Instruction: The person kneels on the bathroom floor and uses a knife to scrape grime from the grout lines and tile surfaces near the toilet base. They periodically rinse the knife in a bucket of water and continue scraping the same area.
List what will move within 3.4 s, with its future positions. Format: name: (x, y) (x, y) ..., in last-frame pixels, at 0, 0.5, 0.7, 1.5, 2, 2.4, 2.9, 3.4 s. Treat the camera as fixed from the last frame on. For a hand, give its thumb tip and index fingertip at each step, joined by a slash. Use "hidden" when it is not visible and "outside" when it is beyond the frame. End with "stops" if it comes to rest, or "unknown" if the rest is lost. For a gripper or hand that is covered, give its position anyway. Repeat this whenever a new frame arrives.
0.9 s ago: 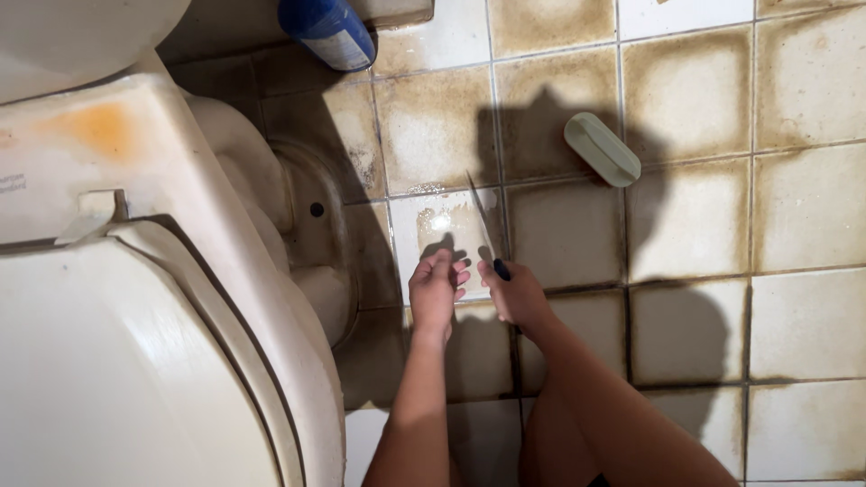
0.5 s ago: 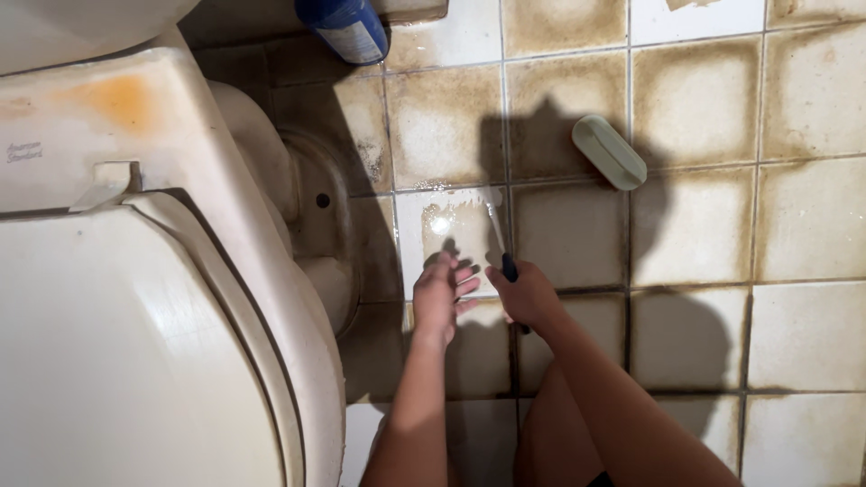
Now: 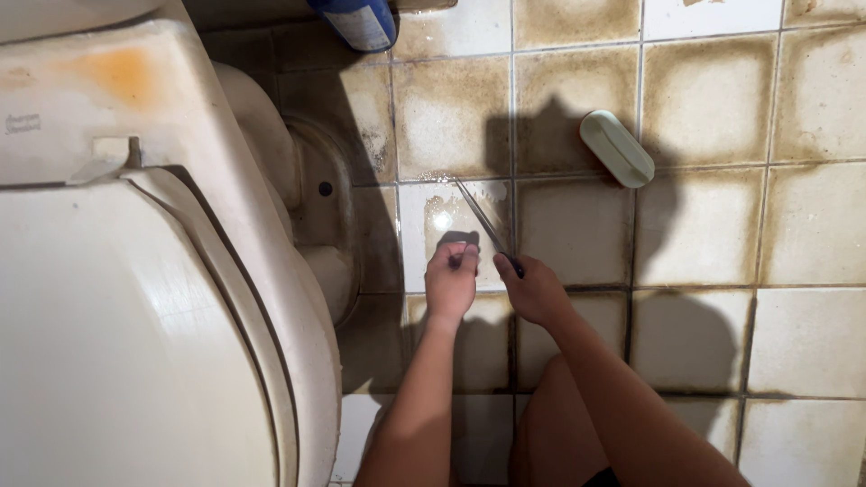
knife with black handle: (494, 239) (485, 253) (481, 266) (462, 251) (458, 246) (455, 240) (451, 241) (450, 224)
left hand: (471, 246)/(469, 249) (484, 254)/(480, 260) (474, 265)/(476, 278) (444, 241)/(451, 253) (441, 234)/(449, 243) (438, 236)/(450, 245) (439, 236)/(450, 245) (433, 230)/(446, 241)
right hand: (498, 258)/(511, 277) (491, 281)/(506, 290) (490, 293)/(507, 299) (468, 267)/(497, 277) (462, 256)/(489, 263) (469, 251)/(489, 253) (475, 254)/(488, 254) (471, 245)/(484, 240)

